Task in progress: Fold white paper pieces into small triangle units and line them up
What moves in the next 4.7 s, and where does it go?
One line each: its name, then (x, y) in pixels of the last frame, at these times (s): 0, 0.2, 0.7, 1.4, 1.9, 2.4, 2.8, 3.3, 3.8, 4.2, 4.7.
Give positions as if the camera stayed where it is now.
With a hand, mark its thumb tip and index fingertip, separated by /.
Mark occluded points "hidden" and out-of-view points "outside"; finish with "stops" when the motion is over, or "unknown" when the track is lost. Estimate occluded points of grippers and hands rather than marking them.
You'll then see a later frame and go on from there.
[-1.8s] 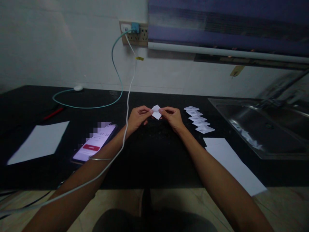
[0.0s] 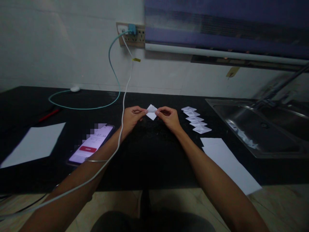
left hand: (149, 111)/(147, 112) (149, 111)/(147, 111) (154, 111)/(153, 118) (151, 109)/(152, 116) (152, 113)/(154, 120) (153, 118)/(154, 125) (156, 120)/(150, 128) (154, 116)/(151, 126) (153, 115)/(152, 123) (152, 111)/(153, 112) (152, 114)/(150, 115)

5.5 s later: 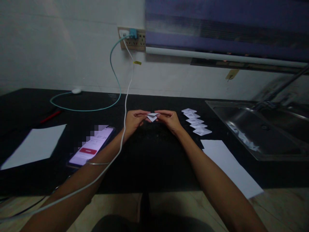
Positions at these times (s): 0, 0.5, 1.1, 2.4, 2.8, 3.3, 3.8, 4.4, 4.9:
left hand: (149, 115)/(151, 113) (148, 110)/(151, 117) (155, 119)/(154, 125) (152, 118)/(149, 128) (153, 116)/(148, 129) (154, 118)/(148, 130) (154, 112)/(155, 118) (158, 111)/(156, 117) (157, 110)/(157, 120)
right hand: (156, 116)/(155, 112) (155, 116)/(153, 115) (155, 115)/(153, 114) (152, 122)/(154, 122) (153, 119)/(156, 119) (154, 117)/(157, 114) (153, 116)/(156, 113) (156, 112)/(158, 117) (154, 116)/(156, 121)

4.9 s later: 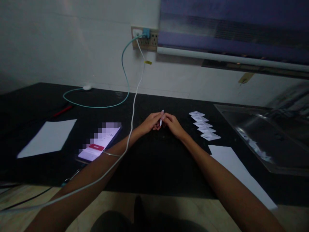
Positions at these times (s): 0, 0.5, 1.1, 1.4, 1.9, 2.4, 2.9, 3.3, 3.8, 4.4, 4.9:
small folded white paper boat: (161, 118) (161, 117) (162, 116) (163, 117) (160, 114) (162, 119) (163, 120) (163, 121) (162, 111) (165, 107) (159, 109)
left hand: (164, 111)/(164, 121) (161, 118)/(160, 115) (164, 117)/(159, 111) (165, 111)/(166, 118) (165, 114)/(163, 121) (168, 121)/(167, 128) (165, 115)/(160, 126) (163, 116)/(161, 122) (156, 105)/(157, 109) (159, 106)/(160, 115) (161, 106)/(162, 118)
right hand: (161, 117)/(162, 122) (162, 120)/(162, 116) (164, 115)/(161, 114) (164, 116)/(161, 114) (164, 116)/(163, 110) (164, 116)/(163, 118) (163, 116)/(163, 118) (164, 117)/(163, 117) (170, 109)/(170, 110) (170, 109)/(170, 110) (167, 110)/(168, 111)

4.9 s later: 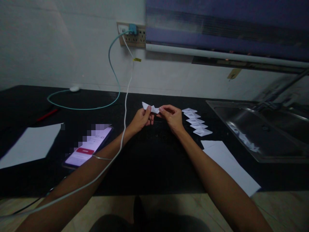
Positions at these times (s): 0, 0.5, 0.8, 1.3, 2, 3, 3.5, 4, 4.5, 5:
small folded white paper boat: (151, 108) (152, 107) (152, 106) (149, 107) (151, 110) (181, 99) (185, 106) (188, 106) stops
rectangular white paper sheet: hidden hidden hidden hidden hidden hidden hidden (230, 171) (222, 164) (227, 164)
left hand: (152, 105)/(154, 116) (154, 105)/(155, 112) (155, 107)/(154, 116) (151, 105)/(150, 117) (149, 103)/(151, 109) (157, 116)/(154, 123) stops
right hand: (159, 108)/(160, 109) (160, 108)/(161, 108) (159, 109)/(160, 109) (158, 108)/(159, 109) (159, 110)/(159, 109) (183, 101)/(180, 100) (189, 107)/(186, 107) (207, 121)/(206, 118) (224, 181)/(218, 173) (232, 182)/(223, 182)

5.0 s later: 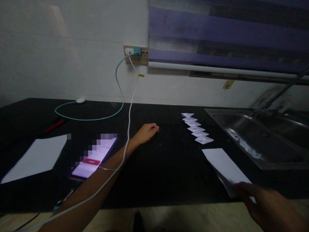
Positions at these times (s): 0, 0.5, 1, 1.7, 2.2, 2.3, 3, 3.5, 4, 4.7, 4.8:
rectangular white paper sheet: (230, 173) (226, 171) (230, 183) (232, 182) (231, 185) (231, 185) (231, 184) (228, 182) (227, 182) (233, 182) (232, 184)
right hand: (237, 192)/(228, 192) (224, 184)/(230, 190) (221, 186)/(231, 191) (231, 182)/(231, 191) (225, 182)/(240, 196) (224, 183)/(241, 196) (216, 182)/(235, 193) (219, 181)/(228, 185) (214, 179)/(209, 161) (219, 171)/(223, 179) (217, 172)/(228, 183)

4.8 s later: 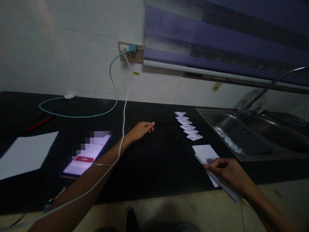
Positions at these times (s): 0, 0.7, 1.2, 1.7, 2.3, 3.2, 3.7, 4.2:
rectangular white paper sheet: (217, 174) (217, 178) (237, 162) (154, 121) (154, 124) (150, 122) stops
left hand: (154, 123)/(153, 132) (155, 124)/(153, 132) (155, 124)/(153, 132) (143, 111)/(153, 122) (140, 109)/(154, 118) (153, 117)/(152, 115) stops
right hand: (204, 164)/(213, 173) (200, 166)/(212, 173) (235, 149)/(238, 154) (162, 111)/(164, 114) (159, 120)/(160, 117) (156, 117)/(155, 120) (155, 118)/(155, 121) (154, 120)/(154, 122)

